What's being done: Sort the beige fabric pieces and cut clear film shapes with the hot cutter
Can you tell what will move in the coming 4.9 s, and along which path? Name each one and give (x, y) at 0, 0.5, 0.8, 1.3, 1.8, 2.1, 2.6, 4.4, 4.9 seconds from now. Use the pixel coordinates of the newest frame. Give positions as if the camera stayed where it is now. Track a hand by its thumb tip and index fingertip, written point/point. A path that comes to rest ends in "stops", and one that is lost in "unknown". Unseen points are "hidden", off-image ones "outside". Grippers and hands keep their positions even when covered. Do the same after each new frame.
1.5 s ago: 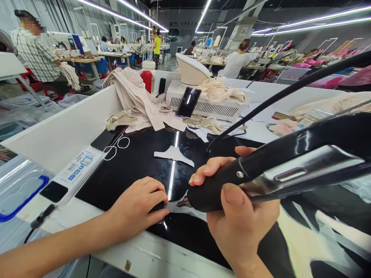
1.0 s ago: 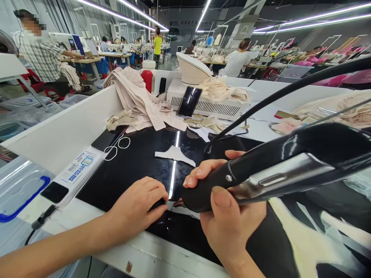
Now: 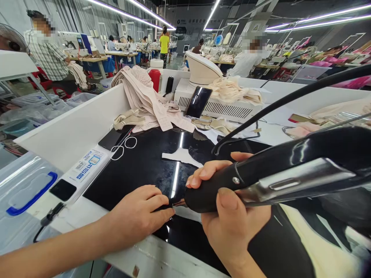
black electric hot cutter: (278, 173) (280, 184) (278, 193) (274, 192) (323, 190) outside (368, 184) hidden hidden
translucent film piece: (185, 212) (185, 214) (181, 214) (181, 213) (196, 218) (202, 218) (202, 219) hidden hidden
left hand: (167, 214)/(175, 211) (166, 212)/(172, 213) (167, 210)/(170, 212) (166, 211)/(177, 207) (168, 214)/(173, 215) (184, 214)/(196, 205) (182, 228)/(199, 208) (180, 231)/(198, 201) (180, 213)/(182, 203)
right hand: (219, 181)/(235, 158) (228, 187)/(240, 161) (235, 195)/(244, 168) (229, 196)/(241, 168) (252, 194)/(273, 163) (283, 180)/(308, 164) (265, 183)/(286, 164) unknown

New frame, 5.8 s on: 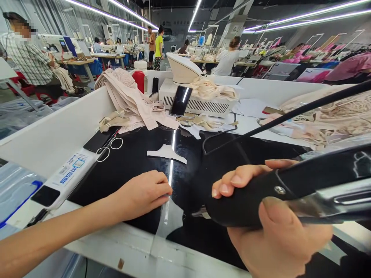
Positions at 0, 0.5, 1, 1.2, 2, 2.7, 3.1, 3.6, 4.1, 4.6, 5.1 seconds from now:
black electric hot cutter: (296, 192) (288, 177) (277, 176) (273, 178) (264, 204) (300, 200) (318, 186) (290, 183) (291, 196) (294, 184) (289, 191)
translucent film piece: (170, 217) (172, 203) (174, 203) (174, 203) (175, 203) (182, 197) (185, 210) (181, 212) (182, 210) stops
left hand: (167, 196)/(168, 196) (176, 223)/(183, 202) (173, 232)/(185, 201) (172, 233)/(185, 200) (172, 234)/(187, 203) (173, 216)/(179, 203) (179, 213)/(184, 214) (176, 224)/(187, 212) (177, 224)/(187, 212) (173, 226)/(184, 217) (172, 233)/(185, 218)
right hand: (259, 188)/(273, 163) (237, 179)/(253, 158) (229, 177)/(244, 157) (223, 175)/(239, 156) (227, 198)/(239, 170) (252, 198)/(271, 172) (261, 179)/(287, 164) (226, 189)/(244, 166) (235, 201)/(249, 172) (232, 186)/(251, 167) (229, 194)/(244, 172)

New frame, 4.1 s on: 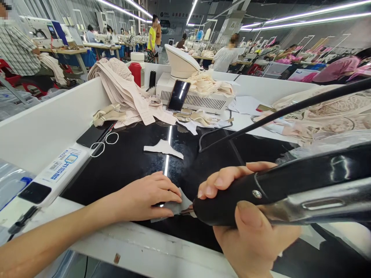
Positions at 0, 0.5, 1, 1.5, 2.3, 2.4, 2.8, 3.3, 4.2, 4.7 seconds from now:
black electric hot cutter: (287, 189) (290, 177) (285, 184) (304, 184) (337, 184) (334, 185) (342, 185) (344, 184) (310, 178) (361, 166)
translucent film piece: (179, 205) (180, 202) (180, 202) (176, 204) (188, 207) (187, 206) (189, 207) (191, 207) (179, 208) (181, 195)
left hand: (173, 217)/(184, 206) (170, 220)/(180, 211) (168, 227)/(181, 211) (168, 231)/(180, 212) (176, 229)/(191, 213) (175, 229)/(192, 213) (175, 228)/(191, 213) (175, 229)/(191, 214) (173, 196)/(176, 195) (178, 186)/(174, 186)
right hand: (236, 196)/(250, 166) (232, 181)/(250, 162) (229, 189)/(244, 166) unknown

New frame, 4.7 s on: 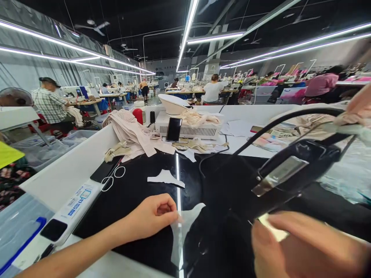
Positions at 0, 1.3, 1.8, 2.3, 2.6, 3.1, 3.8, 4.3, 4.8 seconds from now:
translucent film piece: (183, 226) (166, 177) (164, 176) hidden hidden hidden hidden hidden hidden
translucent film piece: hidden hidden hidden hidden hidden hidden (335, 242) outside outside
left hand: (179, 216)/(175, 217) (161, 174)/(159, 176) (161, 174)/(158, 175) (197, 224)/(195, 228) outside outside outside (273, 275)/outside (254, 271)/(243, 265)

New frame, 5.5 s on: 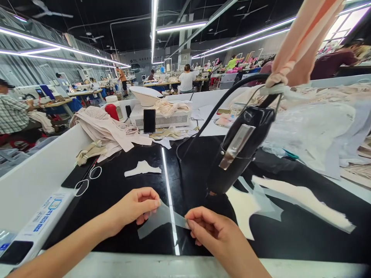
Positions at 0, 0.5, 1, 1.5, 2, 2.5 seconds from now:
translucent film piece: (162, 217) (169, 233) (162, 217) (164, 209) stops
left hand: (163, 202)/(156, 206) (165, 205)/(161, 209) (163, 195)/(161, 212) (159, 216)/(151, 226) (152, 219)/(153, 226) (153, 223)/(156, 228)
right hand: (187, 218)/(185, 224) (185, 223)/(181, 232) (176, 216)/(174, 225) (181, 213)/(178, 220) (243, 221)/(234, 215) (277, 211)/(274, 205)

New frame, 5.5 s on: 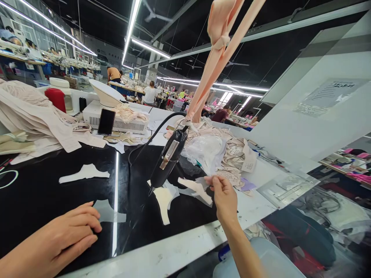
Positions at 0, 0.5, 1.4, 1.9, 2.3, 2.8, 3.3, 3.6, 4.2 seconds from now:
translucent film piece: (200, 185) (165, 224) (96, 213) (98, 213) (97, 226) (93, 235) (101, 209) stops
right hand: (213, 175)/(210, 178) (168, 196)/(165, 198) (109, 214)/(114, 228) (114, 210)/(124, 230) unknown

